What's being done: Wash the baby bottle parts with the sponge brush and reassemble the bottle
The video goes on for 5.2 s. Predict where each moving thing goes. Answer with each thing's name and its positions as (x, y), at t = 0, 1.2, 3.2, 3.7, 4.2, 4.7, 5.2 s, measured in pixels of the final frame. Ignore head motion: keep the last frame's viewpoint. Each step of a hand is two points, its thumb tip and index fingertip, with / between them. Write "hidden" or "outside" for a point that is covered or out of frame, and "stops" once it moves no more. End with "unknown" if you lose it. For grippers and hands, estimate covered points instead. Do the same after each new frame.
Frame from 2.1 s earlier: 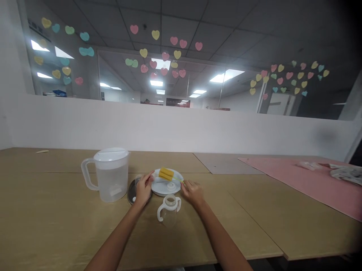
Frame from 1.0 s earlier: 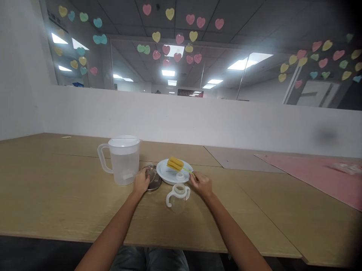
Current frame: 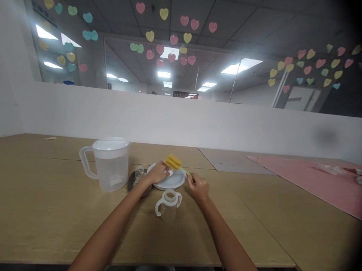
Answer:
clear baby bottle with white handles: (169, 205) (169, 205) (169, 205) (169, 205) (169, 205) (169, 205) (158, 195)
white bottle collar with nipple: (170, 172) (145, 168) (137, 182) stops
left hand: (169, 172)/(169, 172) (147, 171)/(144, 161) unknown

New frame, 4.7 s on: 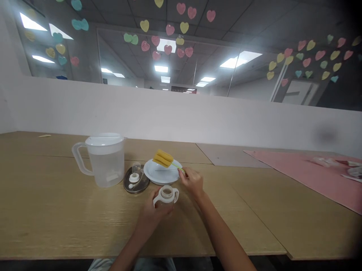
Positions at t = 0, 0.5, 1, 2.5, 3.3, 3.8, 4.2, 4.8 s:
yellow sponge brush with green handle: (170, 163) (179, 158) (166, 165) (170, 168) (186, 168) (184, 169) (183, 166) (186, 178)
clear baby bottle with white handles: (166, 199) (154, 190) (146, 165) (144, 163) (151, 174) (173, 199) (171, 192) (168, 193)
left hand: (172, 204)/(165, 189) (165, 192)/(159, 179) (154, 165)/(149, 153) (146, 166)/(154, 157) (161, 178)/(154, 166) (178, 214)/(177, 190) (177, 204)/(174, 185) (173, 204)/(171, 176)
right hand: (180, 169)/(181, 170) (187, 168)/(184, 170) (179, 172)/(180, 179) (183, 170)/(189, 171) (192, 176)/(190, 175) (187, 178)/(187, 177) (187, 173)/(188, 175) (184, 167)/(181, 168)

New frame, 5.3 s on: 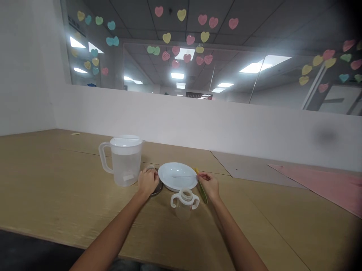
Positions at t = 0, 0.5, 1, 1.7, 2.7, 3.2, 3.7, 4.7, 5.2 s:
clear bottle straw with disc and white weight: (151, 181) (152, 176) (151, 166) (168, 171) (170, 175) (171, 178) (171, 178) (174, 180) (175, 178)
thin wire straw brush: (186, 176) (183, 177) (190, 182) (193, 179) (192, 175) (188, 178) (190, 176) (185, 175) (186, 169)
left hand: (155, 174)/(157, 176) (157, 178)/(157, 180) (153, 168)/(154, 169) (170, 172)/(171, 172) (173, 177)/(173, 178) (172, 178)/(174, 180) (172, 178)/(174, 180) (174, 178)/(179, 177) (176, 177)/(180, 178)
right hand: (197, 174)/(198, 174) (198, 170)/(197, 171) (199, 169)/(197, 169) (202, 168)/(196, 172) (193, 178)/(187, 175) (189, 204)/(181, 197) (193, 200)/(184, 195) (181, 189)/(174, 187) (185, 191)/(179, 184)

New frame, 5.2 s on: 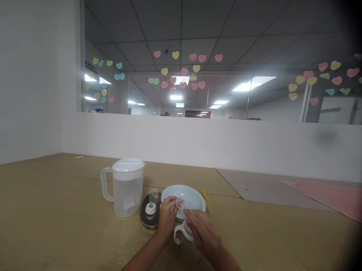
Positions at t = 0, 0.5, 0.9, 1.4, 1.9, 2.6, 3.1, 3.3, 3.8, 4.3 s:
clear bottle straw with disc and white weight: (178, 203) (179, 206) (176, 208) (177, 203) (182, 204) (180, 200) (182, 198) (179, 193) (180, 203) (182, 176)
thin wire straw brush: (183, 207) (181, 208) (182, 205) (183, 202) (186, 204) (191, 200) (203, 199) (217, 197) (196, 204) (193, 202)
left hand: (179, 203)/(184, 203) (181, 205)/(186, 207) (183, 205)/(187, 205) (178, 201)/(181, 200) (184, 206)/(187, 206) (182, 202)/(184, 202) (184, 199)/(186, 198) (179, 195)/(181, 194) (177, 205)/(179, 207) (184, 180)/(186, 179)
right hand: (190, 221)/(183, 213) (184, 217)/(174, 211) (184, 210)/(175, 205) (186, 202)/(183, 201) (187, 203)/(186, 203) (200, 199)/(197, 199) (230, 200)/(231, 200) (237, 198)/(238, 199) (206, 199)/(205, 197) (201, 203)/(200, 204)

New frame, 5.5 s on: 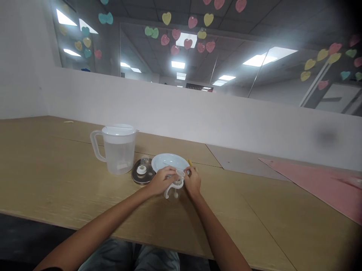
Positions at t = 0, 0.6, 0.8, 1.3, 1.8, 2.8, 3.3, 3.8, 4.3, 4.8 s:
clear bottle straw with disc and white weight: (178, 178) (175, 190) stops
left hand: (179, 175)/(182, 178) (144, 166)/(148, 163) (142, 168)/(145, 166) (142, 170)/(146, 163) (143, 170)/(146, 163) (146, 169)/(148, 163) (147, 170)/(148, 166) (147, 170)/(147, 170) (146, 169)/(145, 170) (144, 164)/(143, 166)

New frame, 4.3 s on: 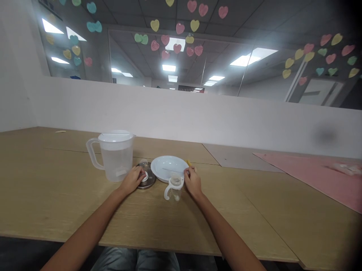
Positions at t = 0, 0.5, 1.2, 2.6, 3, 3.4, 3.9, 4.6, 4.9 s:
white bottle collar with nipple: (144, 176) (143, 172) (144, 172) (177, 178) (174, 179) (178, 178) (183, 169) (177, 178) (176, 178)
clear bottle straw with disc and white weight: (176, 189) (176, 189) (176, 189) (176, 189) (176, 189) (176, 189) (179, 195) stops
left hand: (146, 173)/(144, 174) (143, 169)/(142, 170) (142, 167)/(141, 169) (171, 176)/(172, 175) (166, 172)/(167, 170) (171, 183)/(170, 169) (176, 186)/(169, 163) (173, 185)/(169, 162) (175, 186)/(172, 163)
right hand: (186, 170)/(183, 172) (186, 170)/(183, 172) (186, 169)/(183, 172) (171, 184)/(179, 170) (168, 188)/(172, 172) (175, 183)/(178, 174) (179, 172)/(183, 164) (175, 180)/(176, 172) (179, 178)/(175, 174)

